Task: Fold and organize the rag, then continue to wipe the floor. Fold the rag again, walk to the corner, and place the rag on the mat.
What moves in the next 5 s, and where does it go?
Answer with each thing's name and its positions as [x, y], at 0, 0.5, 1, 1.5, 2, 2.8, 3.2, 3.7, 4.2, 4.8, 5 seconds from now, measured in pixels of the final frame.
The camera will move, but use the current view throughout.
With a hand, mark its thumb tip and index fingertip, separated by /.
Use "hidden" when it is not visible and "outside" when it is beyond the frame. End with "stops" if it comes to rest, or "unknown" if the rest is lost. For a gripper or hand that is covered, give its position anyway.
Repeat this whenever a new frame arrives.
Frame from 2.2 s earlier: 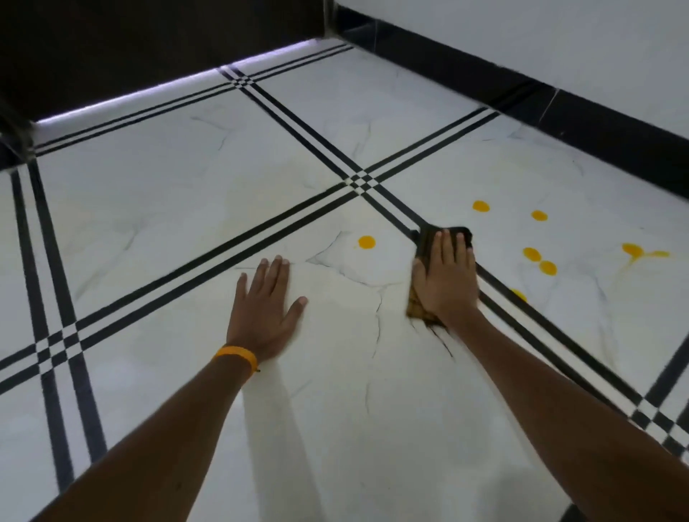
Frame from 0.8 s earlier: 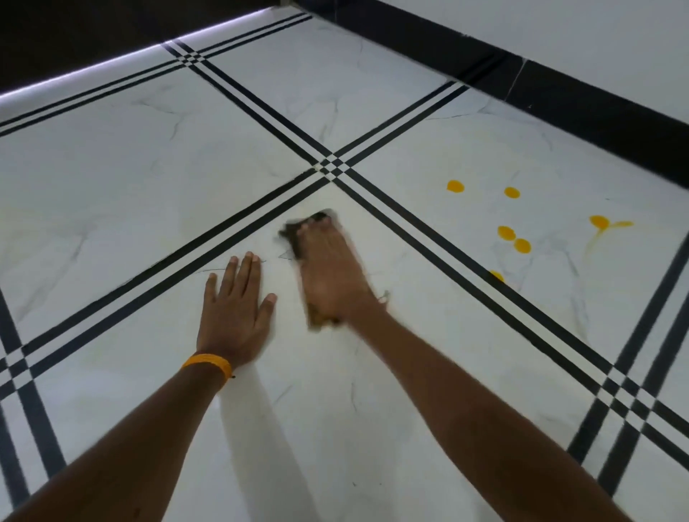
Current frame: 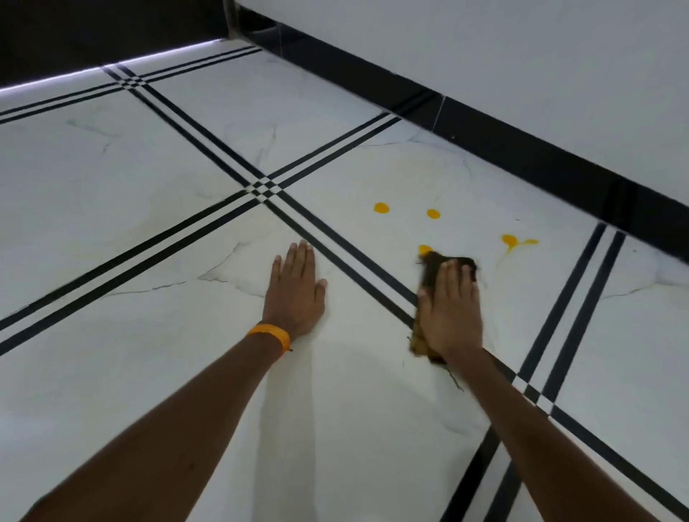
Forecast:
yellow and black plaid rag: [442, 307] [393, 303] [469, 292] [476, 269] [453, 240] [353, 254] [388, 254] [411, 348] [407, 334] [402, 259] [421, 267]
left hand: [319, 278]/[306, 248] [327, 264]/[316, 236] [326, 263]/[316, 234] [327, 262]/[316, 234] [328, 258]/[314, 231] [322, 259]/[311, 232] [321, 260]/[308, 231] [311, 309]/[293, 281] [344, 299]/[338, 294] [382, 209]/[395, 249] [416, 210]/[400, 218]
right hand: [428, 290]/[450, 272] [383, 292]/[389, 263] [457, 276]/[472, 257] [464, 252]/[475, 232] [445, 222]/[462, 212] [342, 242]/[347, 219] [386, 241]/[399, 222] [391, 335]/[404, 301] [429, 286]/[406, 299] [448, 227]/[431, 217] [439, 217]/[421, 212]

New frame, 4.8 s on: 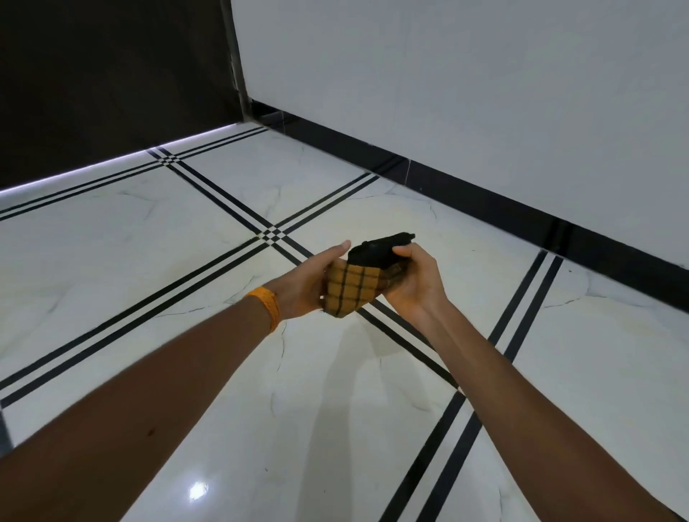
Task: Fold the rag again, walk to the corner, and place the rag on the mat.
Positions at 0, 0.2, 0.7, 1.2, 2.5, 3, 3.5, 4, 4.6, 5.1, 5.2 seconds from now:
yellow and black plaid rag: [364, 274] [376, 279] [383, 292] [345, 284] [350, 300] [366, 316] [380, 284] [365, 299] [354, 286] [359, 284] [359, 273]
left hand: [348, 242]/[362, 270] [368, 241]/[362, 248] [368, 241]/[367, 256] [348, 243]/[356, 248] [340, 217]/[342, 214] [347, 195]/[332, 195] [375, 355]/[394, 322] [353, 215]/[368, 229] [310, 219]/[310, 234] [328, 236]/[322, 218] [327, 238]/[330, 220]
right hand: [390, 251]/[380, 246] [380, 245]/[374, 243] [373, 244]/[369, 249] [367, 240]/[361, 243] [399, 292]/[402, 282] [352, 245]/[330, 252] [383, 203]/[373, 212] [373, 258]/[342, 287] [363, 278]/[360, 263] [369, 257]/[379, 246] [390, 252]/[397, 244]

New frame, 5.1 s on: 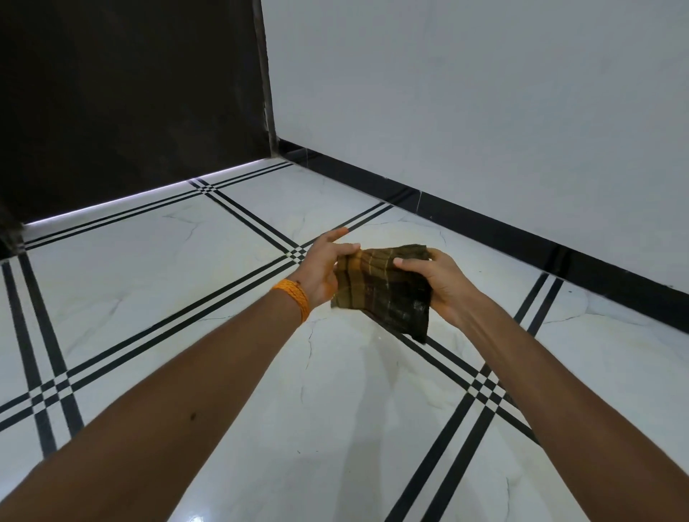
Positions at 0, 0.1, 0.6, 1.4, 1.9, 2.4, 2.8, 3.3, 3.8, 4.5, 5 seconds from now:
yellow and black plaid rag: [383, 287] [383, 279] [381, 274] [368, 295] [374, 272] [377, 267] [380, 268] [380, 256] [406, 263] [383, 241] outside
left hand: [358, 248]/[353, 234] [358, 249]/[360, 236] [353, 244]/[353, 225] [350, 211]/[356, 235] [350, 252]/[353, 243] [343, 235]/[333, 219] [347, 266]/[347, 240] [347, 229]/[339, 242] [404, 271]/[406, 260] [382, 236]/[384, 209] outside
right hand: [392, 263]/[399, 257] [409, 261]/[414, 256] [422, 260]/[427, 242] [415, 245]/[369, 281] [395, 275]/[388, 265] [412, 267]/[415, 257] [416, 279]/[418, 254] [421, 243]/[418, 240] [388, 234]/[384, 220] [389, 213]/[370, 231] outside

